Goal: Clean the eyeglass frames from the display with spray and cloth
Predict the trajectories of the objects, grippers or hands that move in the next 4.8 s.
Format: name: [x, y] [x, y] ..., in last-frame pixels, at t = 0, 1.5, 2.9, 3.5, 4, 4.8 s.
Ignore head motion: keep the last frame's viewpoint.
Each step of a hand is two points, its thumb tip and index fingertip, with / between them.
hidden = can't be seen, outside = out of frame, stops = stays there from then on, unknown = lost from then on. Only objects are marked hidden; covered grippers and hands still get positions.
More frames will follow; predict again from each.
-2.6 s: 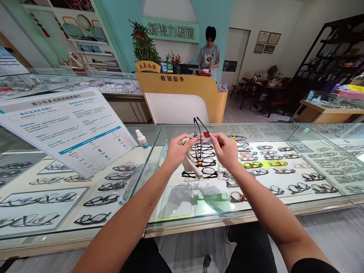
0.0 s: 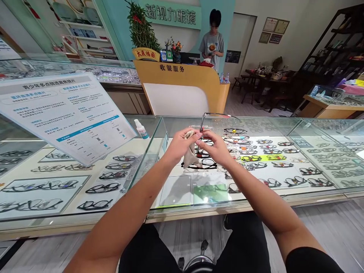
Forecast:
black eyeglasses with red accents: [202, 131] [211, 127] [198, 135] [209, 128] stops
cream cleaning cloth: [191, 152] [162, 153] stops
small white spray bottle: [142, 130] [141, 128] [189, 139] [194, 143] [166, 135] [140, 128]
left hand: [205, 134]/[199, 137] [147, 132]/[137, 124] [191, 126]/[191, 141] [198, 134]/[194, 145] unknown
right hand: [195, 142]/[196, 137] [209, 130]/[203, 132] [200, 138]/[195, 147] [210, 125]/[202, 134] stops

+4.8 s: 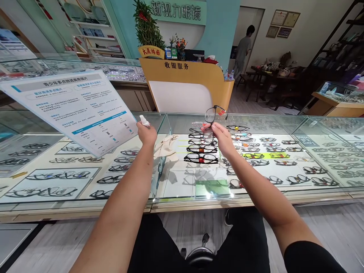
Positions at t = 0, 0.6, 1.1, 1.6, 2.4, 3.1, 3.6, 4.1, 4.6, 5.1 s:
black eyeglasses with red accents: [210, 124] [210, 124] [211, 124] [226, 114] [212, 123] [203, 129] [202, 131] stops
cream cleaning cloth: [165, 146] [165, 146] [165, 146] [167, 147] hidden [185, 122] [186, 124] [185, 123] [188, 124] [189, 127]
left hand: [153, 125]/[147, 122] [151, 127]/[143, 120] [154, 121]/[138, 110] [174, 139]/[171, 137] unknown
right hand: [211, 122]/[204, 131] [211, 122]/[204, 131] [212, 121]/[206, 130] [227, 111]/[219, 117] [212, 123]/[205, 129] [204, 130]/[198, 139] [202, 132]/[197, 141] [203, 131]/[197, 141] [201, 135]/[197, 146] [202, 134]/[199, 144]

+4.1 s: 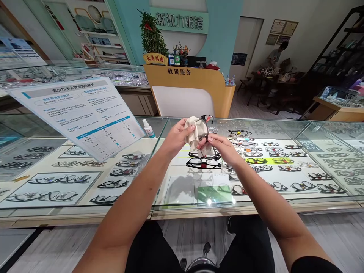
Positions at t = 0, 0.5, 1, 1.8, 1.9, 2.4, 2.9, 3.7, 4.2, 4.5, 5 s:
black eyeglasses with red accents: [205, 136] [204, 138] [205, 138] [206, 141] [207, 141] [206, 142] [207, 139] [215, 127] [215, 128] [207, 132] [212, 130]
cream cleaning cloth: [195, 133] [199, 136] [200, 139] [203, 146] [202, 145] [200, 148] [200, 144] [206, 144] [208, 149] [207, 155] [208, 148]
left hand: [199, 126]/[195, 124] [203, 132]/[199, 138] unknown
right hand: [206, 137]/[200, 146] [205, 141]/[200, 151] [205, 140]/[202, 150] [206, 143]/[205, 155] [209, 141]/[206, 152] [205, 145]/[203, 156] [207, 139]/[206, 150] [219, 125]/[211, 134] [219, 129]/[211, 139] [213, 132]/[205, 143] [214, 129]/[205, 135]

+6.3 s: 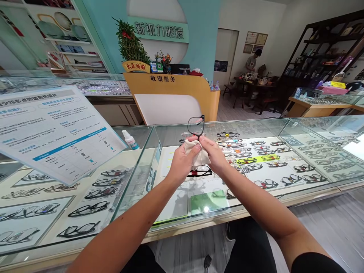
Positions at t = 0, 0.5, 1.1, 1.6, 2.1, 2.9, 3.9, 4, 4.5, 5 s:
black eyeglasses with red accents: [197, 136] [201, 133] [198, 137] [199, 136] [197, 137] [198, 137] [200, 135] [201, 134] [215, 124] [208, 129]
cream cleaning cloth: [197, 152] [198, 154] [194, 154] [196, 155] [197, 155] [196, 155] [194, 154] [195, 152] [159, 135] [150, 150]
left hand: [204, 144]/[199, 141] [206, 146]/[203, 146] [197, 139]/[199, 141] [203, 143]/[200, 143] [200, 142]/[198, 142] [197, 138]/[198, 141] [194, 137]/[198, 140] [195, 137]/[199, 144] [151, 118]/[164, 132] [165, 152]/[164, 152]
right hand: [199, 136]/[189, 142] [203, 132]/[196, 139] [199, 136]/[188, 143] [200, 136]/[190, 142] [198, 138]/[187, 143] [198, 137]/[188, 142] [199, 137]/[190, 144] [201, 135]/[191, 139] [218, 122]/[208, 125] [211, 127]/[202, 135]

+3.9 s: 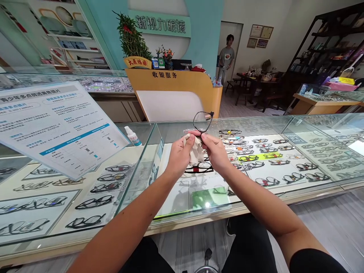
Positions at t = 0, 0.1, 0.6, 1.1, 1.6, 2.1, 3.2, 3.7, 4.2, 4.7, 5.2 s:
black eyeglasses with red accents: [201, 132] [203, 130] [217, 120] [209, 126] [199, 137] [199, 133] [193, 127] [190, 127] stops
cream cleaning cloth: [196, 150] [196, 149] [161, 131] [151, 146] [141, 163] stops
left hand: [196, 134]/[200, 137] [197, 134]/[200, 141] [153, 114]/[166, 128] [167, 149]/[166, 148] [198, 143]/[189, 121] [196, 138]/[176, 121] [188, 136]/[167, 120] [189, 137]/[165, 123] stops
right hand: [201, 134]/[192, 141] [203, 131]/[193, 135] [220, 119]/[210, 122] [213, 124]/[204, 132] [203, 136]/[203, 150] [224, 118]/[219, 126] [204, 134]/[215, 116] [203, 135]/[210, 117] stops

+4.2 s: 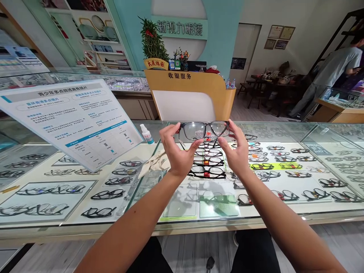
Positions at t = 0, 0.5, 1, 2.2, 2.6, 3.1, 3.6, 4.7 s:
left hand: [203, 141]/[179, 125] [203, 141]/[179, 124] [203, 142]/[179, 125] [205, 143]/[180, 123] [205, 142]/[181, 123] [203, 138]/[183, 121] [203, 137]/[185, 119] [203, 136]/[182, 117]
right hand: [218, 138]/[226, 119] [218, 138]/[226, 120] [218, 138]/[225, 122] [218, 139]/[223, 123] [218, 139]/[223, 124] [220, 138]/[234, 118] [220, 137]/[234, 117] [237, 128]/[232, 119]

